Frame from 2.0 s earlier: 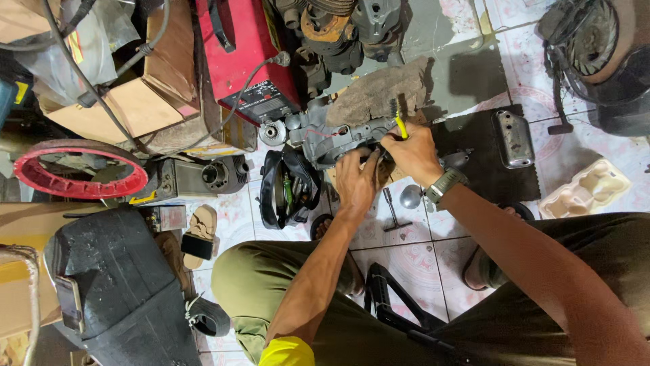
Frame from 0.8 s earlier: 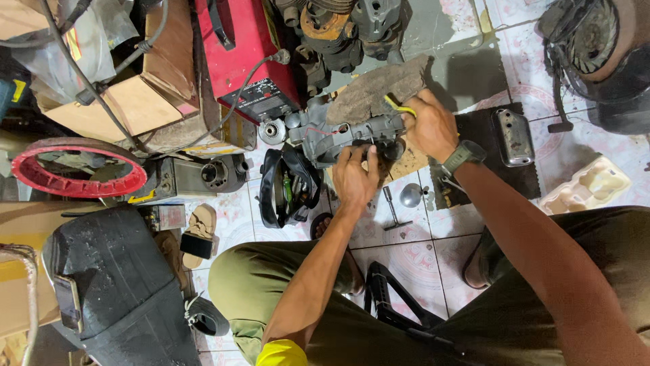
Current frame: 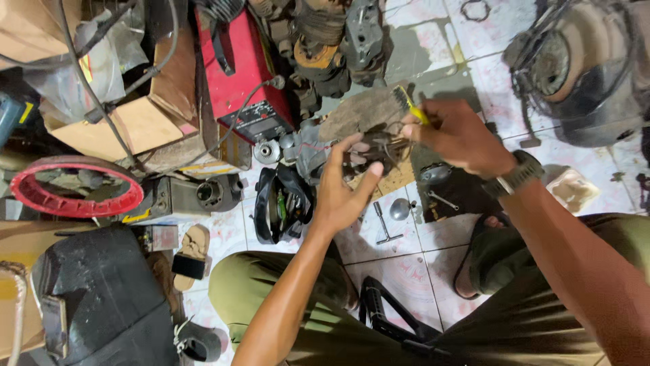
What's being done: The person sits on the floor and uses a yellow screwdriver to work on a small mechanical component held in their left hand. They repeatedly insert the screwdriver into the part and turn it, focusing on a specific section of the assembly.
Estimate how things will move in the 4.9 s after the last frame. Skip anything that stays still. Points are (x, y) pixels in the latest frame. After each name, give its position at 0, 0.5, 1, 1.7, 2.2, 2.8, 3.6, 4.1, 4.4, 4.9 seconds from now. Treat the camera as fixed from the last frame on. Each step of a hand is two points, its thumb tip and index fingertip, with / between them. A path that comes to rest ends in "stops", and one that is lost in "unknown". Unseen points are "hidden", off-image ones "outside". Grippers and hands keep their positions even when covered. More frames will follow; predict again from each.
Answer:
yellow-handled wire brush: (422, 118) (434, 163) (431, 176) (422, 189) (428, 166) (423, 175) (425, 177) (419, 184) (419, 183) (428, 177)
thin metal piston ring: (384, 148) (401, 186) (373, 189) (376, 196) (368, 190) (360, 195) stops
left hand: (378, 166)/(358, 136) (415, 208)/(391, 152) (389, 194)/(355, 158) (356, 181)/(393, 180) (343, 176)/(382, 184) (334, 181)/(372, 181) stops
right hand: (413, 130)/(412, 135) (408, 169)/(403, 161) (401, 185)/(402, 177) (409, 190)/(392, 187) (425, 185)/(401, 164) (404, 183)/(409, 176) (402, 188)/(414, 188) (390, 199)/(406, 201) (390, 199)/(405, 200) (399, 191)/(412, 191)

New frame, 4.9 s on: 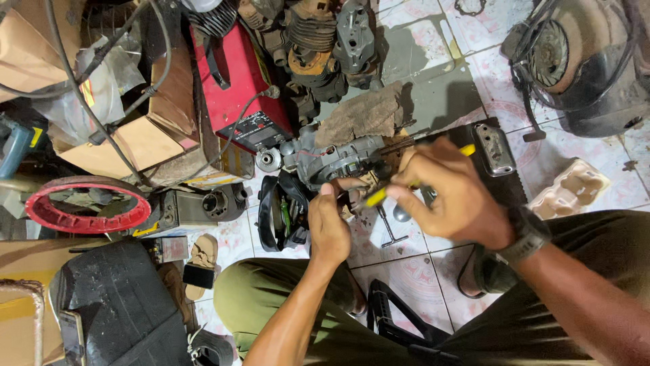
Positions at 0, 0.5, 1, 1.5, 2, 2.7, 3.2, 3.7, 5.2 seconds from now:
yellow-handled wire brush: (417, 178) (423, 176) (414, 188) (429, 173) (420, 179) (424, 182) (435, 181) (425, 192) (432, 192)
right hand: (389, 192)/(402, 192) (391, 191)/(407, 190) (379, 206)/(396, 205) (393, 188)/(408, 188) (386, 195)/(399, 195) (398, 190)/(396, 188) (401, 193)/(412, 195) (392, 208)/(402, 214) (395, 208)/(409, 212)

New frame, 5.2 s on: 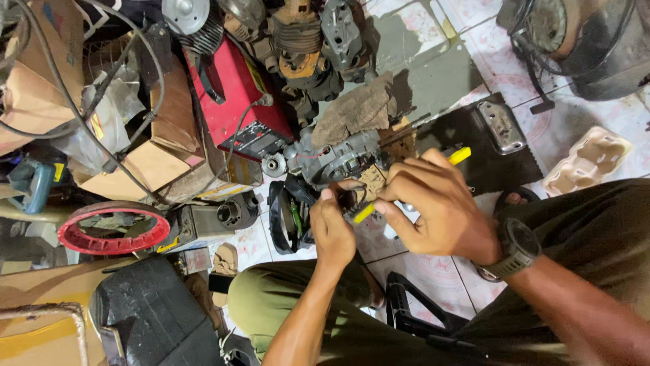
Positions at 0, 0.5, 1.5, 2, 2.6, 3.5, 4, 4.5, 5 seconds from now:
right hand: (375, 205)/(390, 207) (377, 200)/(389, 200) (372, 208)/(384, 208) (374, 202)/(390, 202) (372, 207)/(382, 209) (371, 206)/(383, 208) (383, 195)/(391, 197) (383, 187)/(391, 185) (385, 197)/(393, 198)

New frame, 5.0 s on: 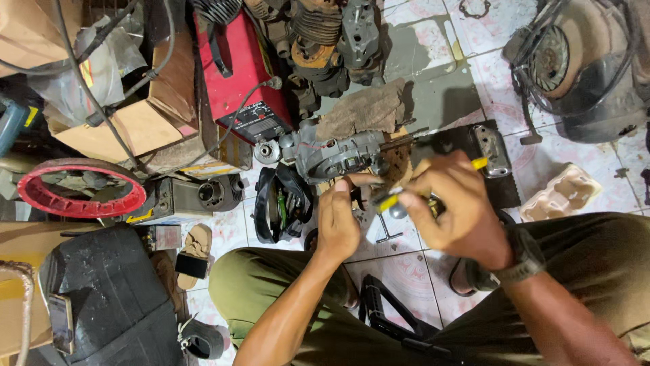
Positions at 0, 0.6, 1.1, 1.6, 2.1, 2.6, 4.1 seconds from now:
left hand: (337, 180)/(380, 177) (333, 182)/(376, 180) (341, 179)/(376, 171) (337, 175)/(377, 178) (333, 178)/(373, 180) (333, 178)/(376, 182) (352, 183)/(383, 184)
right hand: (405, 195)/(412, 196) (404, 189)/(411, 193) (398, 198)/(406, 200) (396, 201)/(405, 205) (401, 196)/(410, 198) (404, 191)/(414, 193) (421, 189)/(421, 164)

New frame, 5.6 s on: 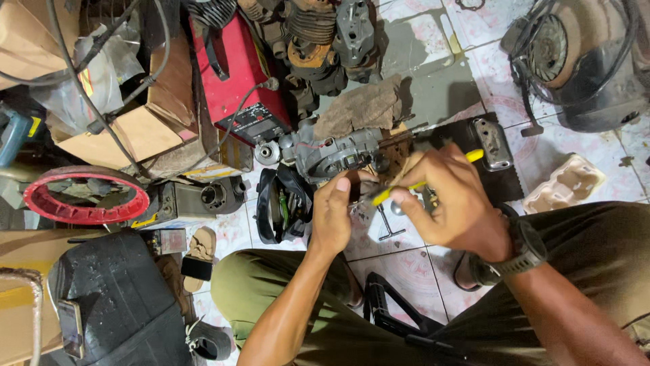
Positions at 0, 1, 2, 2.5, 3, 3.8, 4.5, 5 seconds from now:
yellow-handled wire brush: (425, 180) (420, 183) (423, 180) (419, 188) (421, 184) (437, 171) (428, 176) (425, 180)
left hand: (343, 177)/(375, 176) (342, 177)/(376, 176) (339, 179)/(373, 177) (341, 180)/(377, 176) (336, 184)/(375, 176) (335, 183)/(370, 174) (334, 177)/(375, 181) (331, 173)/(365, 164)
right hand: (394, 195)/(406, 187) (389, 200)/(402, 196) (391, 196)/(406, 193) (387, 206)/(401, 203) (393, 201)/(403, 199) (412, 175)/(420, 170) (401, 182)/(409, 179) (393, 192)/(401, 188)

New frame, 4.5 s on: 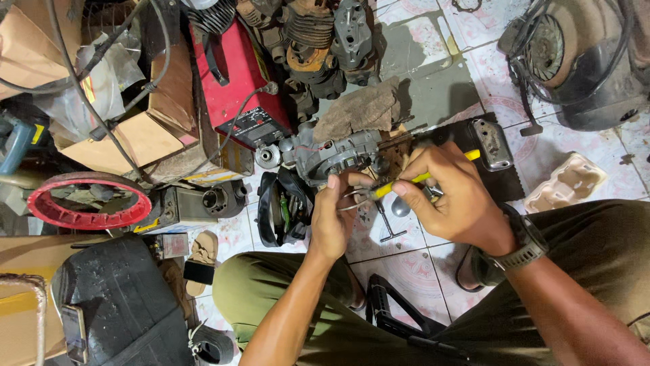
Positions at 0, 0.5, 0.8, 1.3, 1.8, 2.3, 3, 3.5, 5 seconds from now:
yellow-handled wire brush: (424, 177) (420, 181) (425, 177) (415, 187) (414, 188) (422, 178) (416, 186) (414, 189) (424, 178)
left hand: (331, 180)/(372, 183) (329, 175)/(363, 166) (323, 176)/(353, 163) (323, 178)/(352, 166) (320, 181)/(345, 169) (317, 178)/(339, 166) (321, 179)/(344, 169) (324, 180)/(345, 174) (320, 181)/(340, 177)
right hand: (397, 183)/(405, 180) (389, 194)/(397, 189) (392, 191)/(402, 187) (383, 202)/(394, 199) (383, 205)/(398, 203) (392, 190)/(408, 190) (382, 202)/(400, 201) (382, 206)/(397, 206) (391, 189)/(408, 188)

